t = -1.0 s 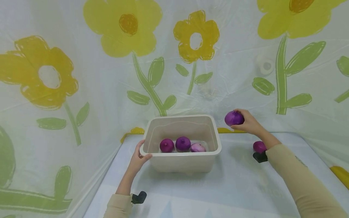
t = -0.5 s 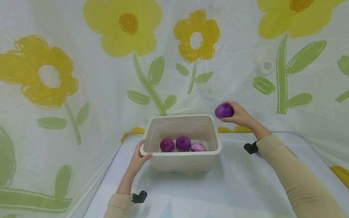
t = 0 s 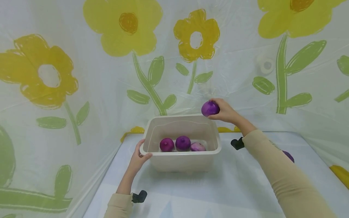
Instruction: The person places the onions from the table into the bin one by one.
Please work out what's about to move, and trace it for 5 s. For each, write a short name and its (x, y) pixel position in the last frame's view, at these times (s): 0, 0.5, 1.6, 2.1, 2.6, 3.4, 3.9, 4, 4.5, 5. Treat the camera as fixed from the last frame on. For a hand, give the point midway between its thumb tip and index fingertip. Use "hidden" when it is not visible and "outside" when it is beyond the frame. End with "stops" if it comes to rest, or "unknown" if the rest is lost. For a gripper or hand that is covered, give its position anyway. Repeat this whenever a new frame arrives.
purple onion: (210, 109) (198, 111) (188, 148) stops
purple onion with pale underside: (289, 157) (289, 157) (289, 157) (289, 157) (289, 157) (289, 157) (280, 158) (280, 158) (281, 152) (274, 138)
right hand: (209, 109) (196, 110) (198, 109) (207, 109) (231, 113) (271, 144) (277, 157) (277, 157) (278, 151) (270, 137)

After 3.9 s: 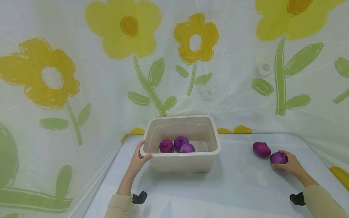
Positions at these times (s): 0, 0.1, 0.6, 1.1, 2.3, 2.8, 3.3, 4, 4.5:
purple onion with pale underside: (279, 159) (279, 159) (279, 153) (272, 138) (238, 112) (223, 109) (207, 111) (200, 143) (200, 143)
right hand: (277, 158) (277, 158) (278, 152) (269, 138) (234, 111) (220, 108) (204, 110) (196, 113) (214, 111)

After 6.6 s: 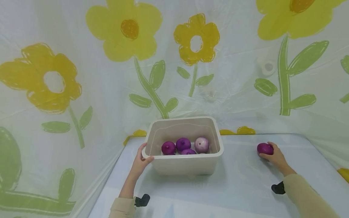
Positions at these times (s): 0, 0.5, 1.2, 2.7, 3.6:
magenta-red onion: (265, 150) (264, 145) (259, 133) (222, 110) (190, 140)
right hand: (265, 148) (263, 145) (258, 132) (220, 111) (207, 112)

